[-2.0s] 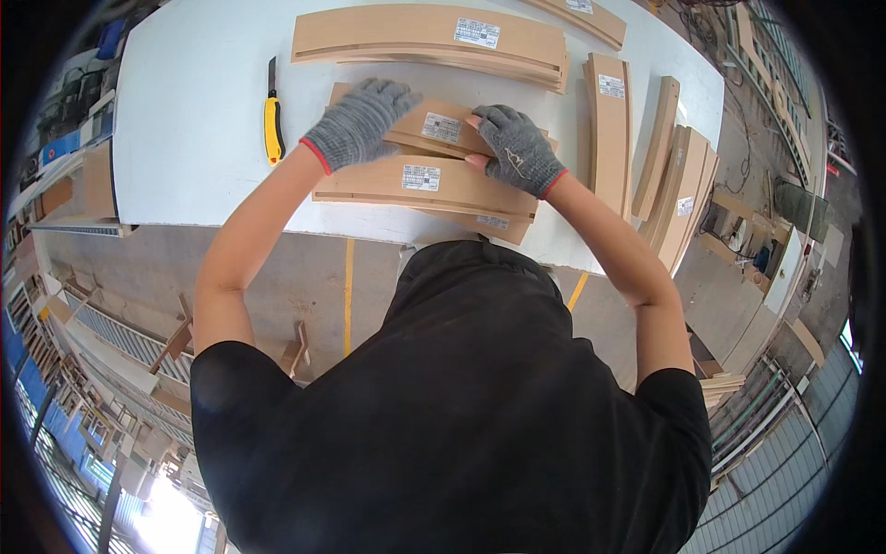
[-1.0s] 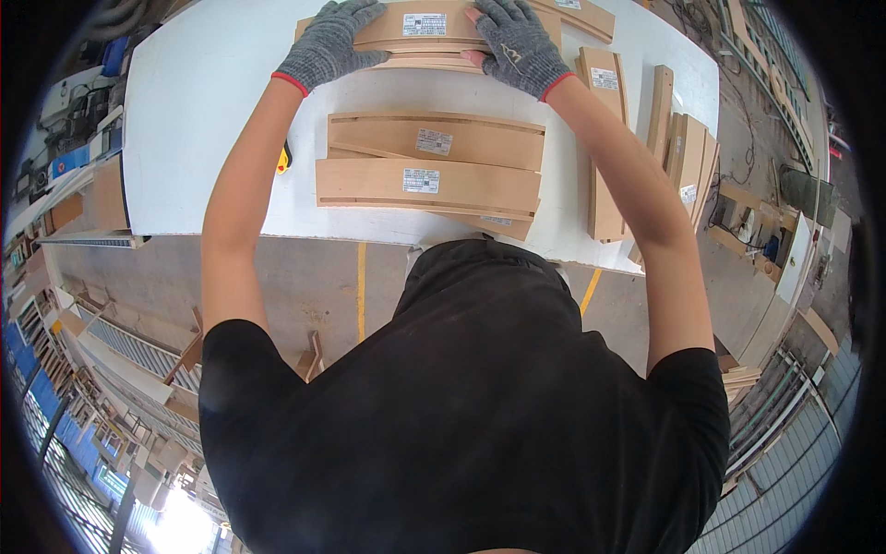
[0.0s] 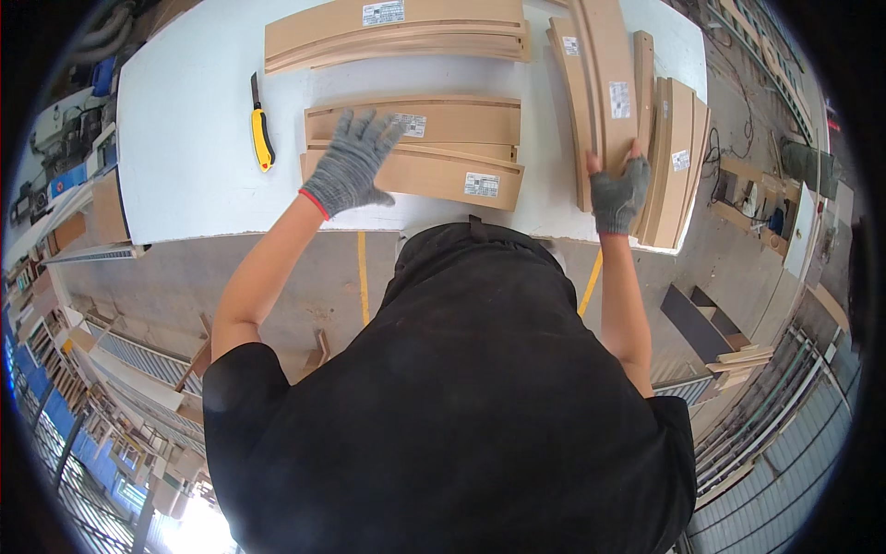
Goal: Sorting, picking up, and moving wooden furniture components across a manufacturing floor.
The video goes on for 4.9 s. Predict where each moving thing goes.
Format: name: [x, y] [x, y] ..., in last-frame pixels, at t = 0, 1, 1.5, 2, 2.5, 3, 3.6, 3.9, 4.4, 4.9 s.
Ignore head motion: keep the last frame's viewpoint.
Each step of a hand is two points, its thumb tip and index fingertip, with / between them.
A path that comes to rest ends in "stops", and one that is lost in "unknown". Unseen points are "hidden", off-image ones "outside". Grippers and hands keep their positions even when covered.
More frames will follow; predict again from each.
grooved wooden panel with label: [609, 83] [607, 102] stops
grooved wooden panel with end label: [415, 175] [410, 183] [388, 84] [391, 22] [391, 22] [391, 22] [391, 22] [391, 22] hidden hidden
grooved wooden panel with label: [418, 122] [418, 122] [418, 122] [418, 122] [407, 98] [410, 122] [410, 162] [415, 127] [381, 9] [385, 15]
grooved wooden panel with end label: hidden hidden hidden hidden [400, 125] [400, 125] [400, 125] [410, 138] [373, 25] hidden
left hand: [394, 187]/[399, 119] [381, 201]/[377, 155] [360, 111]/[349, 50] [384, 102]/[376, 51] [356, 123]/[359, 67] [373, 139]/[380, 87] [365, 183]/[370, 124] [379, 147]/[385, 94] [325, 40]/outside [383, 216]/[402, 150]
right hand: [588, 155]/[636, 142] [474, 197]/[463, 156] [475, 109]/[467, 43] [460, 124]/[450, 86] [490, 118]/[472, 66] [472, 140]/[461, 88] [491, 184]/[474, 122] [480, 143]/[466, 94] [478, 17]/outside [470, 210]/[458, 152]

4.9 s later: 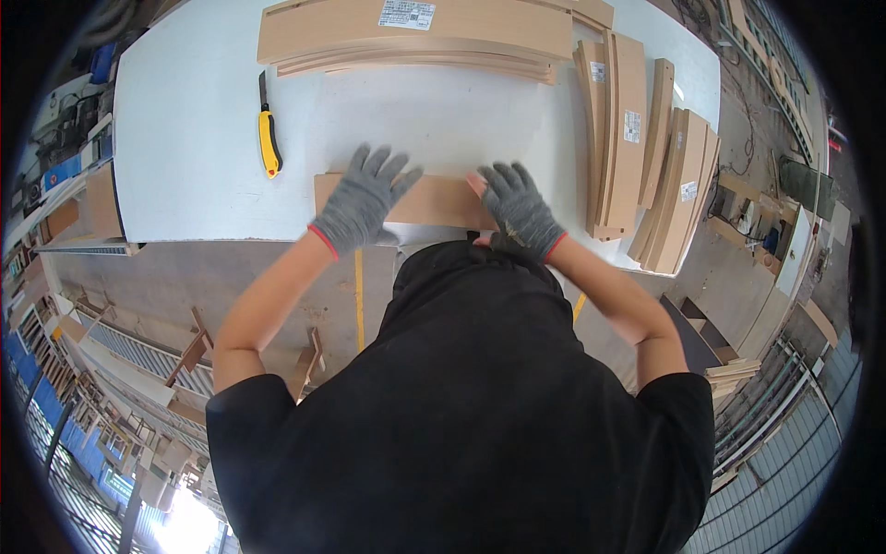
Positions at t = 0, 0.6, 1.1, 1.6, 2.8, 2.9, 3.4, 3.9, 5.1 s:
grooved wooden panel with label: [426, 199] [437, 148] [429, 159] [420, 183] [426, 1] stops
bunch of grooved wooden panels: [684, 187] [684, 187] [684, 187] [684, 187] [736, 244] [721, 224] [738, 244] [730, 249] [722, 251]
left hand: [394, 231]/[417, 166] [380, 139]/[376, 107] [370, 173]/[372, 118] [364, 199]/[363, 136] [430, 149]/[400, 101] [485, 197]/[469, 154] [593, 268]/[597, 237] [629, 239]/[624, 209] [630, 252]/[639, 220]
right hand: [482, 231]/[475, 173] [510, 141]/[515, 114] [503, 174]/[500, 127] [505, 199]/[501, 142] [661, 189]/[696, 193] [653, 201]/[689, 204] [673, 228]/[694, 218] [663, 217]/[691, 208] [672, 243]/[695, 239]

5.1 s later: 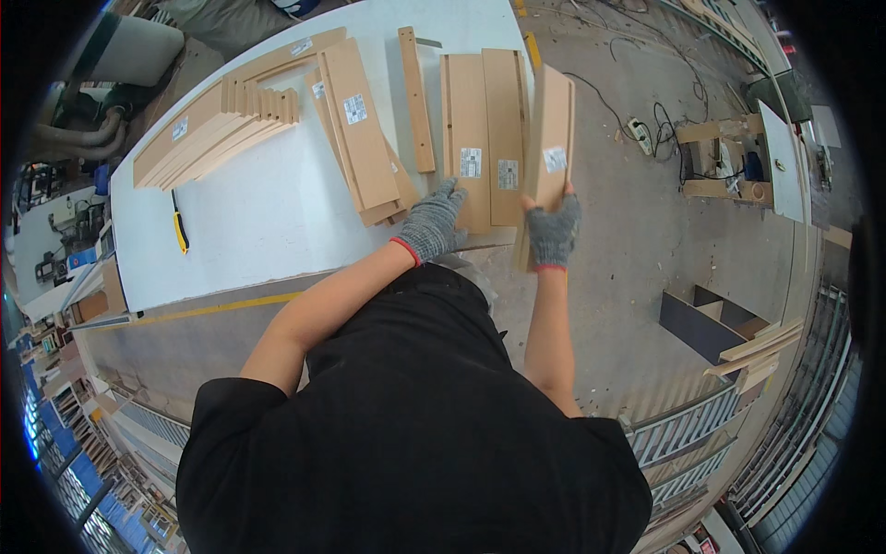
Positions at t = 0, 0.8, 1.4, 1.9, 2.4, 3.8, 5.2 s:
bunch of grooved wooden panels: [551, 159] [527, 128] [551, 152] [568, 189] [465, 180] [188, 119] [193, 96]
grooved wooden panel with end label: [465, 138] [472, 137] [477, 128] [345, 60] [196, 99] hidden hidden
left hand: [464, 232]/[463, 193] [477, 229]/[458, 179] [499, 197]/[451, 146] [311, 180]/[272, 122] [142, 189]/[128, 134] [153, 162]/[157, 109] [163, 151]/[162, 100]
right hand: [526, 200]/[569, 183] [508, 167]/[562, 134] [537, 180]/[559, 153] [566, 228]/[567, 211] [464, 237]/[463, 209] [191, 129]/[163, 104] [454, 211]/[487, 199]

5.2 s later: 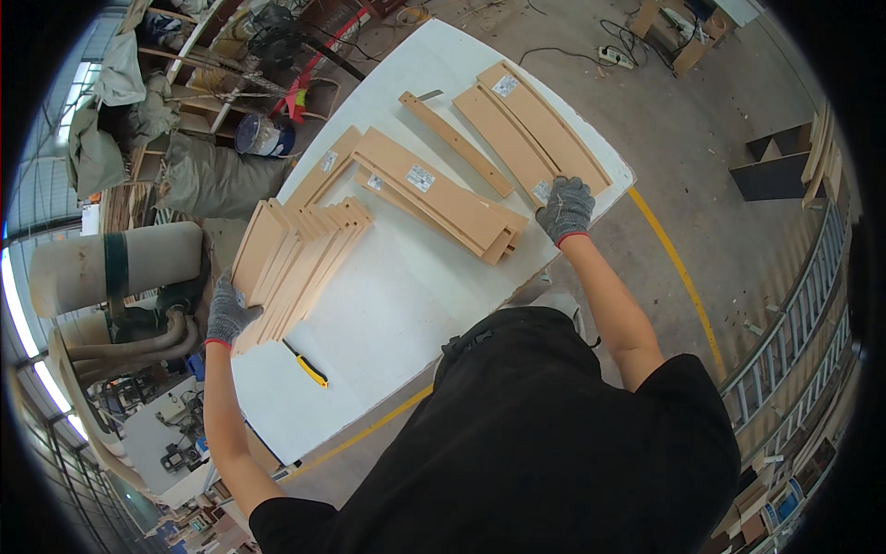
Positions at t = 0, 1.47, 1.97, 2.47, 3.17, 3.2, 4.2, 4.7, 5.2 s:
grooved wooden panel with label: [432, 187] [432, 187] [432, 187] [420, 184] [471, 250] [469, 252] [347, 283] [334, 289] [334, 289]
grooved wooden panels with end label: [408, 204] [408, 204] [408, 204] [408, 203] [473, 265] [472, 267] [362, 291] stops
grooved wooden panel with end label: [509, 147] [243, 278] [235, 287] stops
grooved wooden panel with end label: [547, 125] [547, 125] [547, 125] [547, 125] [547, 125] [547, 125] [547, 125] [532, 115] [481, 200]
left hand: [259, 309]/[230, 268] [254, 316]/[220, 282] [268, 322]/[225, 305] [457, 271]/[437, 258] [456, 259]/[453, 205] [459, 264]/[462, 208] [371, 306]/[350, 289] [374, 298]/[366, 294] [406, 308]/[402, 293]
right hand: [544, 212]/[561, 186] [283, 248]/[242, 226] [370, 207]/[369, 155] [464, 232]/[457, 179] [537, 268]/[543, 221] [545, 265]/[556, 222] [425, 231]/[427, 196] [551, 155]/[577, 124] [538, 249]/[542, 205]

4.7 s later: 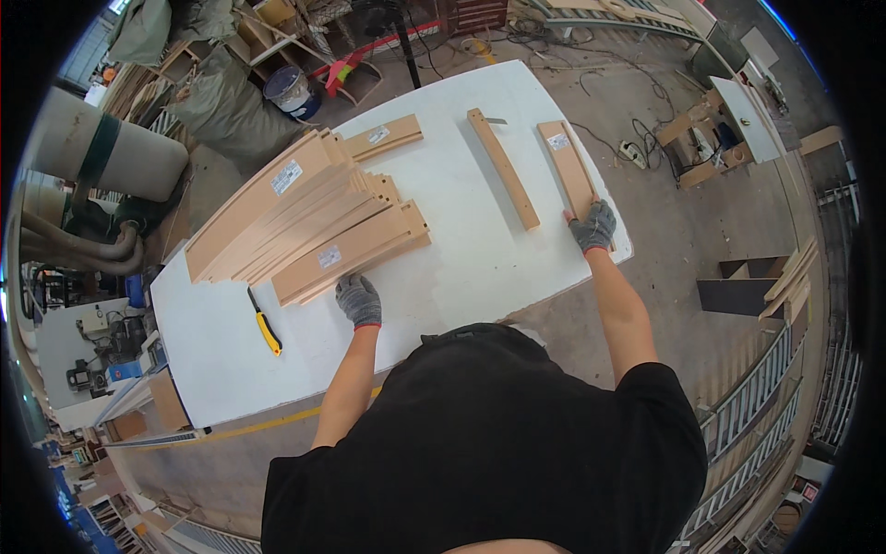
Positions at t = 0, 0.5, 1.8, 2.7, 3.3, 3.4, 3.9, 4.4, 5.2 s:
grooved wooden panel with end label: [572, 175] [518, 223] [347, 250] stops
pair of grooved wooden panels with end label: [377, 138] [377, 138] [379, 142] [459, 187] [504, 205] [509, 215] [441, 326] [452, 361] [568, 404]
left hand: [364, 278]/[357, 272] [399, 297]/[397, 283] [409, 315]/[371, 301] [406, 319]/[371, 315] [494, 221]/[483, 203] [500, 233]/[492, 218] [425, 330]/[430, 324] [432, 352]/[443, 339] [550, 416]/[552, 397]
right hand: [571, 212]/[602, 196] [545, 282]/[562, 247] [402, 154]/[393, 115] [489, 254]/[499, 237] [549, 281]/[563, 236] [551, 289]/[569, 245] [506, 345]/[513, 300] [522, 376]/[551, 352] [590, 365]/[579, 372]

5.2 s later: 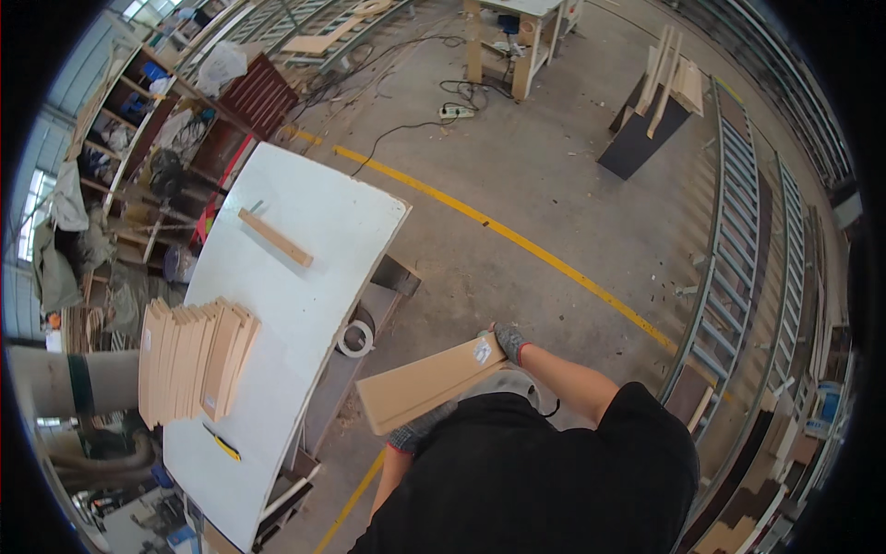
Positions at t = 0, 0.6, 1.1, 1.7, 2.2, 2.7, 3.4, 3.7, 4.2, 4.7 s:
pair of grooved wooden panels with end label: [432, 382] [449, 443] [432, 538] outside outside outside outside outside outside outside
left hand: [437, 401]/[428, 382] [394, 510]/[404, 483] outside outside outside outside outside outside outside outside
right hand: [488, 324]/[483, 339] [457, 359]/[461, 362] [395, 484]/[404, 482] [326, 526]/[334, 523] outside outside outside outside outside outside

